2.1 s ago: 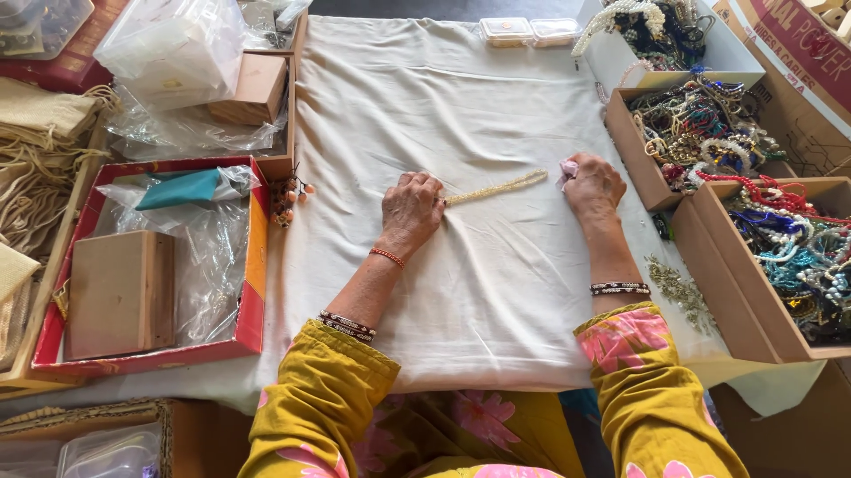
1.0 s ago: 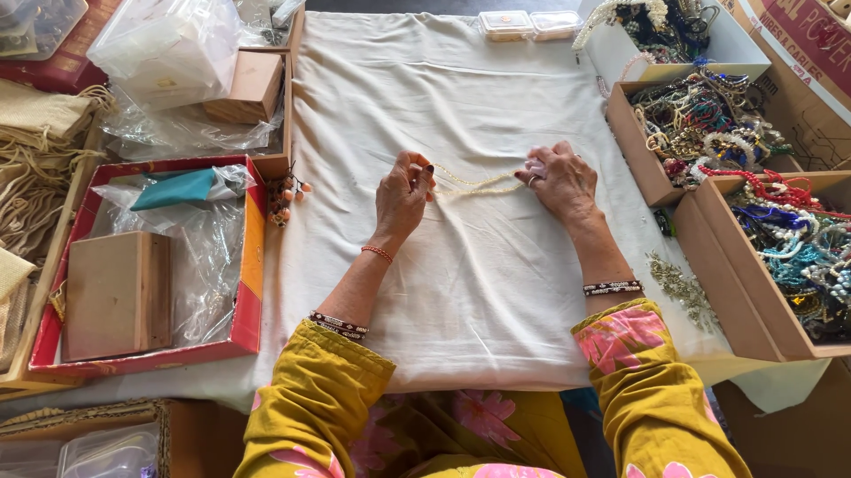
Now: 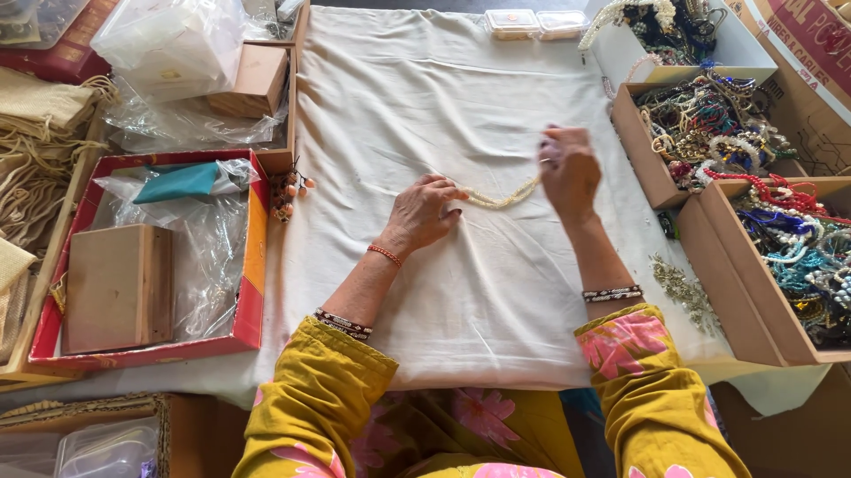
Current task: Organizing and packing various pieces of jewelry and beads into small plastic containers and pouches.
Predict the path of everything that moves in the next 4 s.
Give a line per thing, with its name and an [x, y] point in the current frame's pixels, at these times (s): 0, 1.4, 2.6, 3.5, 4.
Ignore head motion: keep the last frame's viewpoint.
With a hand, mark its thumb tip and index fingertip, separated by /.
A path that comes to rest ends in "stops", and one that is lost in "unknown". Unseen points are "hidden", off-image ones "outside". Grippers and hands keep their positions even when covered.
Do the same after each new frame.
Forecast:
cream bead necklace: [497, 203] [533, 190] [501, 189] stops
small pink cloth: [552, 146] [461, 184] [560, 167] [541, 149] [542, 167]
left hand: [457, 213]/[465, 198] [453, 200]/[450, 189] [451, 201]/[440, 200] stops
right hand: [549, 147]/[548, 134] [468, 203]/[463, 183] [553, 164]/[555, 167] [535, 156]/[533, 152] [537, 167]/[542, 171]

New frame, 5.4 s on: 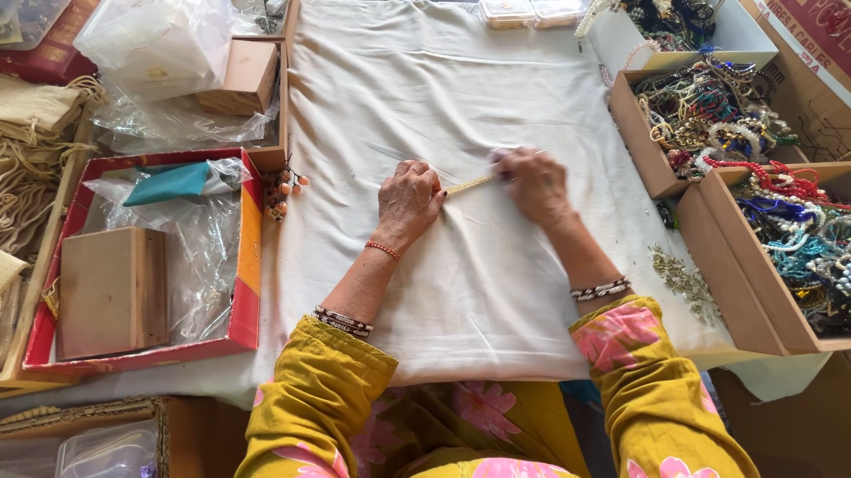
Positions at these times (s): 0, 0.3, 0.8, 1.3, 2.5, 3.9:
cream bead necklace: [476, 183] [492, 181] [483, 180] [521, 171] [435, 186] [470, 174]
small pink cloth: [500, 162] [543, 141] [518, 160] [449, 180] [584, 163] [584, 163]
left hand: [445, 194]/[435, 194] [446, 194]/[437, 194] [444, 195]/[435, 195] [443, 192]/[436, 191] [396, 134]/[410, 131] [440, 154]/[458, 141]
right hand: [501, 170]/[499, 166] [534, 146]/[536, 142] [516, 160]/[517, 159] [459, 191]/[455, 180] [463, 193]/[458, 188] [483, 181]/[483, 174]

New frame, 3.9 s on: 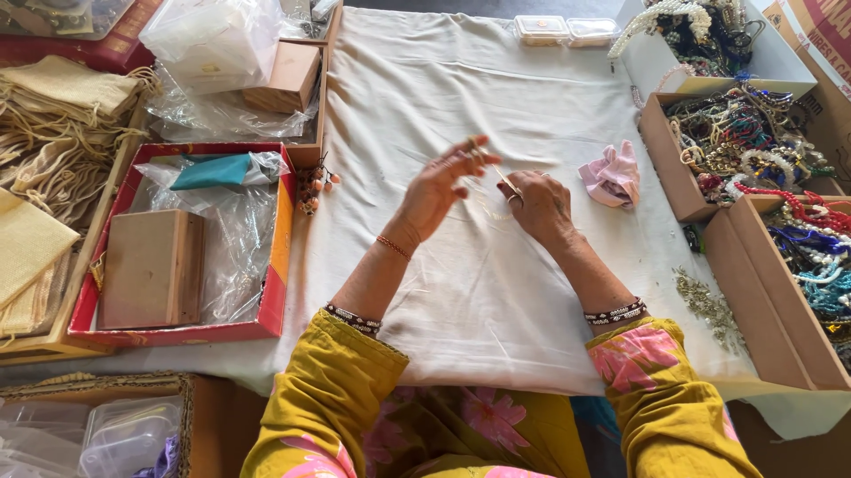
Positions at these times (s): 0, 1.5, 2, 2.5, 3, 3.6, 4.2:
cream bead necklace: [497, 179] [484, 181] [481, 190] [480, 187] [481, 191] [479, 193] [506, 209]
left hand: [470, 157]/[488, 146] [490, 191]/[489, 182] [488, 190]/[492, 190] [480, 186]/[481, 183] [485, 188]/[482, 190] [479, 192]/[473, 195] [484, 205]/[478, 202]
right hand: [510, 187]/[509, 180] [496, 176]/[495, 168] [496, 185]/[480, 168] [489, 187]/[485, 170] [483, 193]/[482, 171] [487, 200]/[487, 185] [511, 201]/[509, 193]

